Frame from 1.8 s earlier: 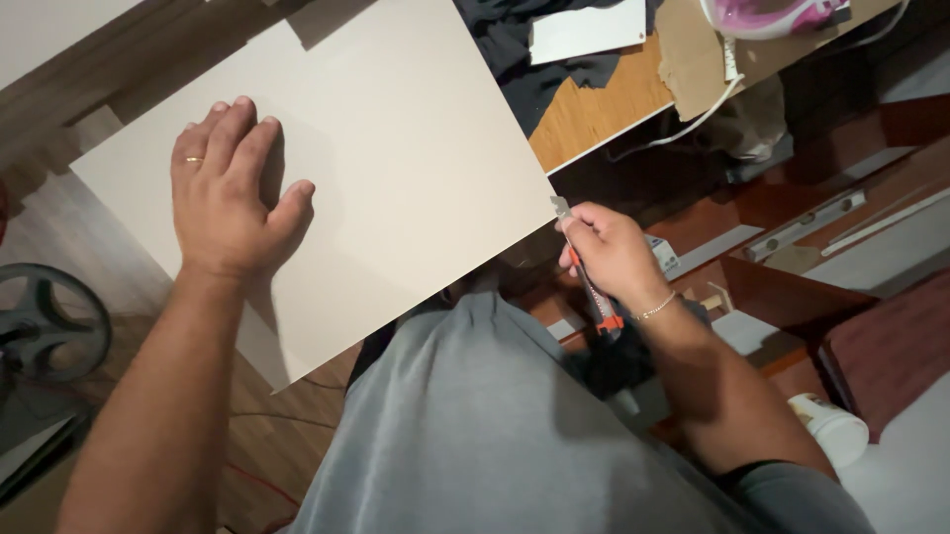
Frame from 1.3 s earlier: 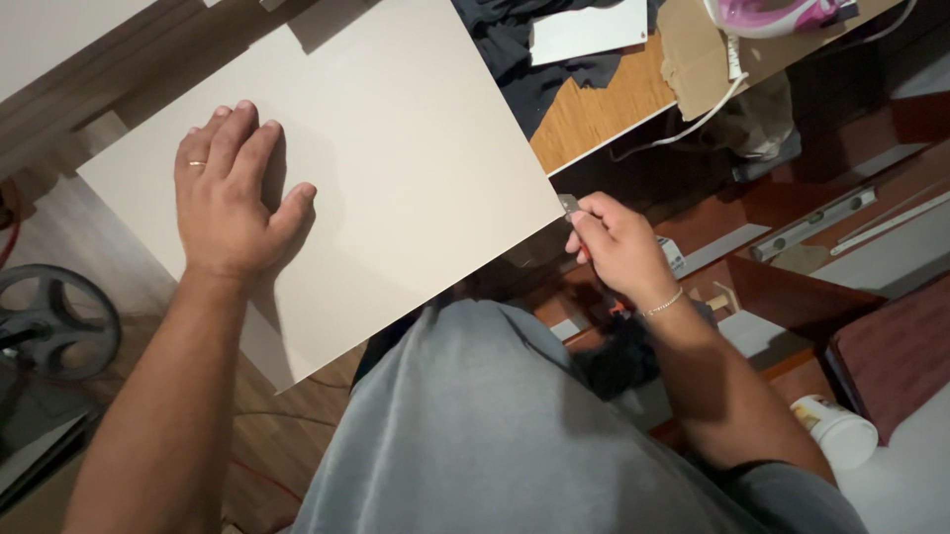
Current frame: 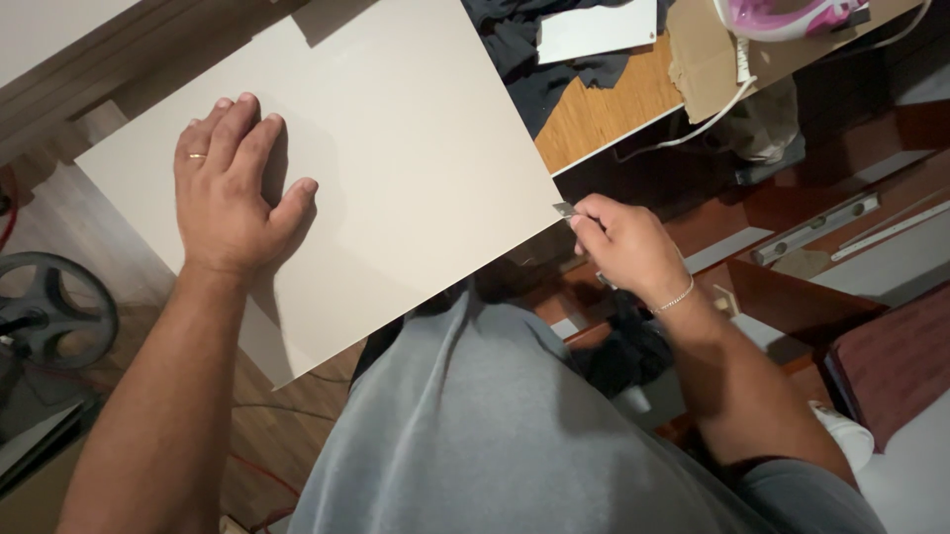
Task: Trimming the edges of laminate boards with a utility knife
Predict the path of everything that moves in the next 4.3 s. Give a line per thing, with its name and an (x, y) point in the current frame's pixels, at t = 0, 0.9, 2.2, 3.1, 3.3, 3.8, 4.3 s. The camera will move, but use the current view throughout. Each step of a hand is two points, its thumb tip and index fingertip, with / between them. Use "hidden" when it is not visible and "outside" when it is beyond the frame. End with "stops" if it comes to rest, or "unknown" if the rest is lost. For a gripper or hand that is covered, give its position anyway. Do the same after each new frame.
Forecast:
cream laminate board: (335, 178) (343, 173) (315, 181) stops
orange and black utility knife: (597, 255) (567, 288) (550, 295) (556, 284) (583, 273) (578, 259) (569, 283)
left hand: (308, 182)/(275, 120) (299, 187)/(270, 127) (300, 194)/(265, 131) stops
right hand: (580, 219)/(583, 235) (563, 228)/(551, 234) (545, 237)/(536, 241) (561, 232)/(547, 232) (582, 219)/(569, 230) (574, 219)/(566, 233) (559, 231)/(546, 243)

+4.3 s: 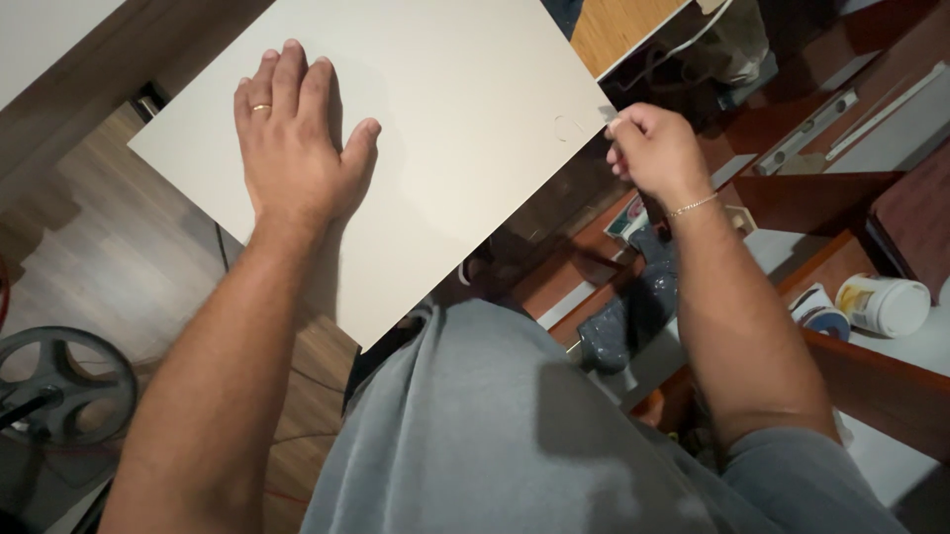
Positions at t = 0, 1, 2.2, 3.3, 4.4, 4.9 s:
cream laminate board: (378, 119) (381, 115) (381, 115) (376, 125) (389, 141) (389, 137)
orange and black utility knife: (638, 175) (615, 202) (568, 238) (485, 312) (454, 347) (401, 394)
left hand: (372, 128)/(325, 66) (371, 128)/(325, 65) (369, 128)/(323, 69) (370, 122)/(319, 65) (385, 144)/(321, 67) unknown
right hand: (618, 125)/(607, 141) (605, 143)/(590, 149) (555, 178)/(549, 187) (475, 256)/(467, 268) (439, 287)/(432, 304) (389, 333)/(382, 351)

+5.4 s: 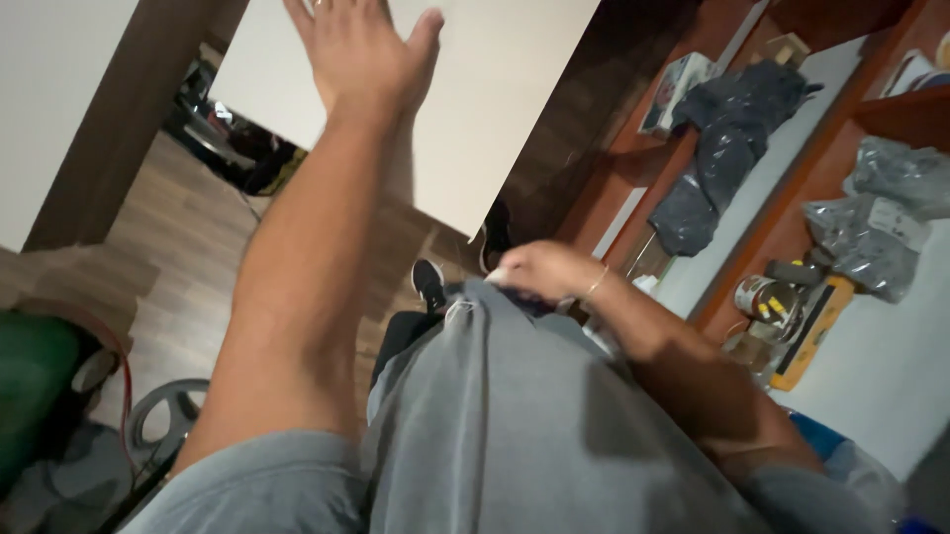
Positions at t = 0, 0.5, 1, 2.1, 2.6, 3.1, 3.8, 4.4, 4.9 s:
orange and black utility knife: (527, 297) (683, 77) outside outside outside outside outside outside outside
right hand: (508, 280)/(519, 287) (671, 31)/(652, 56) outside outside outside outside outside outside outside

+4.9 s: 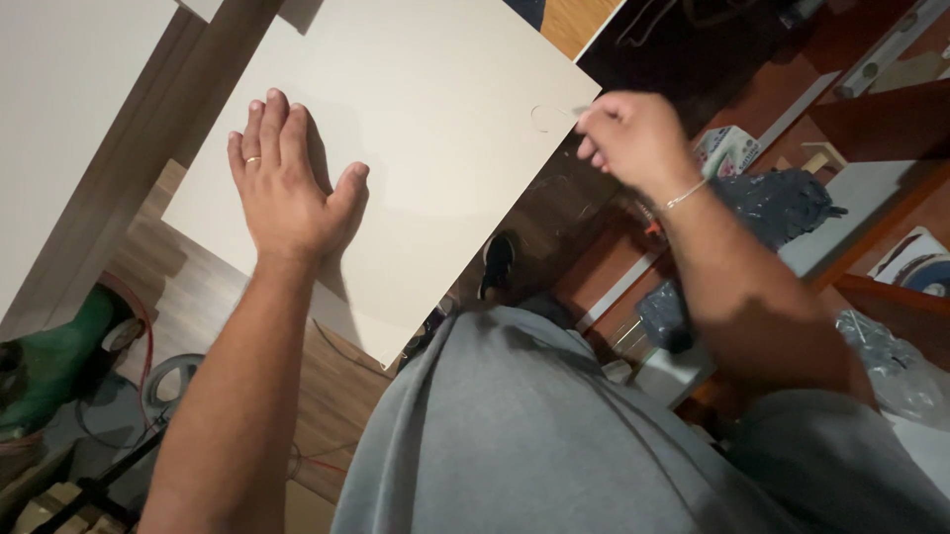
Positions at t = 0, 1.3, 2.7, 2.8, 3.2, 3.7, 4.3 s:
cream laminate board: (392, 145) (388, 149) (377, 148) (377, 150) (374, 153) stops
orange and black utility knife: (622, 175) (617, 169) (578, 209) (582, 202) (550, 244) (531, 275) (516, 288)
right hand: (589, 121)/(576, 135) (590, 129)/(576, 143) (553, 174)/(537, 181) (558, 167)/(544, 178) (529, 204)/(517, 214) (502, 235)/(493, 246) (493, 252)/(482, 259)

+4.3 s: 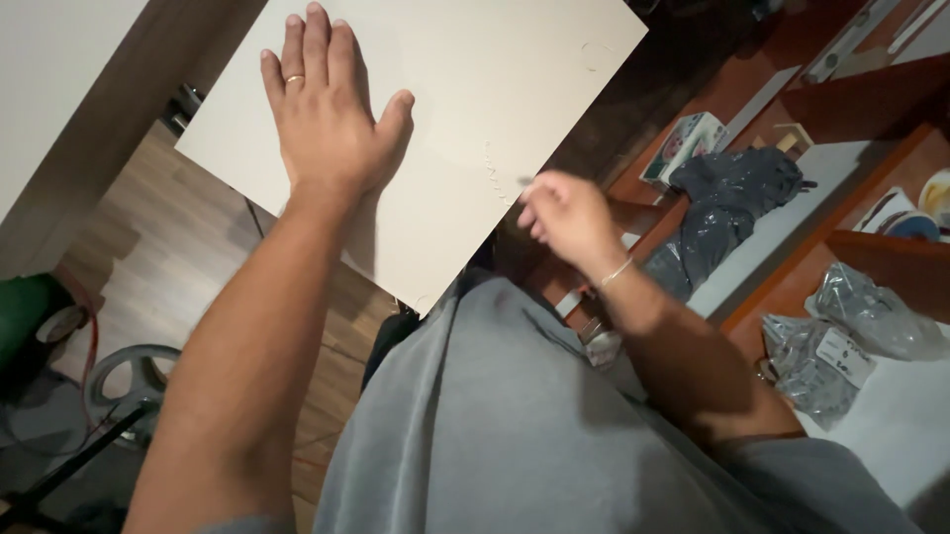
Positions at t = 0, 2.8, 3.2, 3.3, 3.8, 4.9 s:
cream laminate board: (419, 82) hidden hidden (423, 109) (449, 75) (452, 55)
orange and black utility knife: (557, 230) (449, 372) (519, 331) (548, 312) (603, 168) (570, 250)
right hand: (535, 193)/(521, 202) (427, 341)/(414, 346) (505, 295)/(498, 261) (536, 271)/(536, 236) (578, 136)/(576, 70) (562, 200)/(555, 210)

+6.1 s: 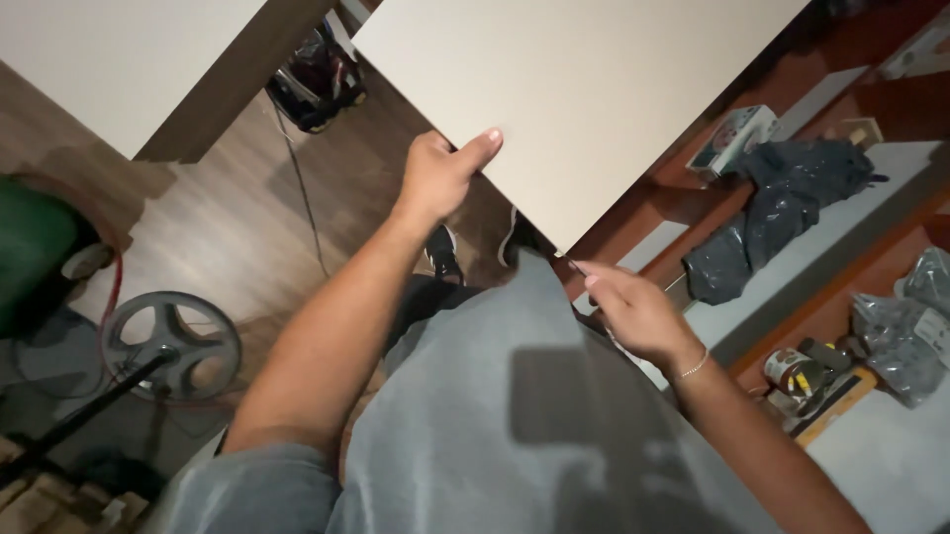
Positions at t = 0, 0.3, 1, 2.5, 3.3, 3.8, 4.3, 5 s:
cream laminate board: (579, 52) (570, 50) (577, 40) (590, 21) (677, 19) outside outside (452, 16)
orange and black utility knife: (612, 304) (601, 295) (589, 293) outside stops
left hand: (494, 142)/(482, 157) (492, 145)/(483, 153) (486, 139)/(479, 158) (487, 185)/(494, 217) (470, 157)/(490, 179) outside/(634, 4) (432, 211)/(427, 192) (301, 289)/(265, 261)
right hand: (590, 281)/(574, 263) (587, 277)/(574, 261) (564, 269)/(562, 264) outside outside unknown

